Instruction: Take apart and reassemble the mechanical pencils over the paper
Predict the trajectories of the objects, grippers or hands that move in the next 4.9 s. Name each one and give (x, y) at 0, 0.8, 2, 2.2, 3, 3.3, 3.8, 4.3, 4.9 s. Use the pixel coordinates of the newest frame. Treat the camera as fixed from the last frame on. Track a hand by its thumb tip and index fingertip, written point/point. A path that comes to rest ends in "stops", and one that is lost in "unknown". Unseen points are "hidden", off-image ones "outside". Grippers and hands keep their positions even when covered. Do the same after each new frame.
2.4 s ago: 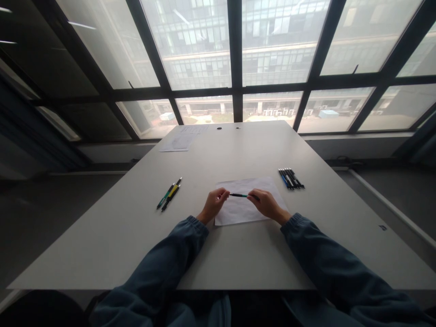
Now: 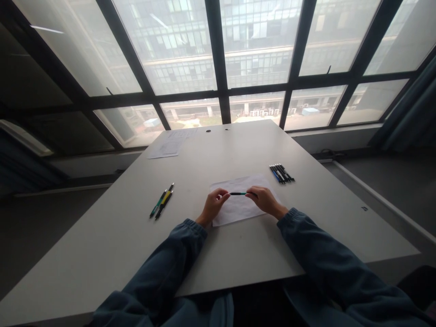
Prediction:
teal mechanical pencil with black grip: (244, 193) (244, 194) (246, 189) (250, 185) (262, 184) (263, 183) (262, 180) (262, 187) (261, 187)
left hand: (230, 194)/(229, 195) (231, 193)/(231, 197) (232, 195)/(232, 200) (228, 192)/(232, 197) (224, 198)/(224, 192) (230, 200)/(226, 190) (233, 205)/(230, 192) (234, 204)/(230, 192) unknown
right hand: (246, 194)/(246, 196) (246, 195)/(247, 197) (253, 185)/(248, 185) (262, 176)/(256, 181) (278, 172)/(269, 182) (273, 172)/(266, 178) (264, 176)/(259, 180) (250, 189)/(254, 193) (251, 190)/(253, 193)

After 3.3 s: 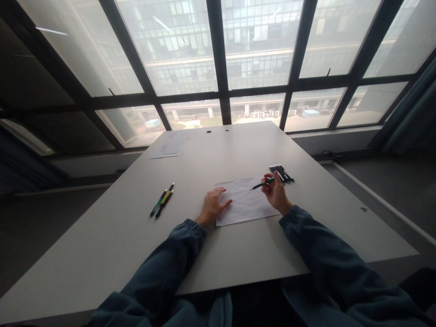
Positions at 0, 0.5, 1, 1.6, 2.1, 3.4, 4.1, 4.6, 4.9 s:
teal mechanical pencil with black grip: (264, 183) (263, 180) (263, 187) (262, 187) (264, 188) (265, 182) (285, 162) (291, 171) (290, 173)
right hand: (274, 172)/(267, 178) (265, 176)/(260, 180) (251, 189)/(255, 193) (252, 190)/(254, 193) (257, 183)/(257, 181) (255, 185)/(260, 173) (284, 168)/(286, 156) (294, 174)/(293, 173) (294, 175)/(292, 170)

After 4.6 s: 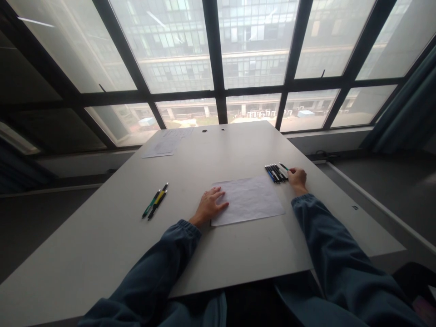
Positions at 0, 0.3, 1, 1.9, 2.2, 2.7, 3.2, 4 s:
teal mechanical pencil with black grip: (151, 203) (151, 203) (151, 203) (151, 203) (151, 203) (151, 203) (152, 201) (211, 195)
left hand: (228, 203)/(225, 193) (227, 203)/(225, 193) (227, 202)/(225, 192) (226, 201)/(224, 191) (223, 196)/(223, 189) (185, 185)/(186, 182) (154, 200)/(153, 198) (213, 191)/(212, 189)
right hand: (288, 172)/(288, 171) (289, 173)/(287, 168) (287, 167)/(286, 166) (275, 170)/(281, 164) (271, 170)/(272, 165) (258, 179)/(256, 179) (256, 183)/(254, 184) (241, 191)/(239, 194)

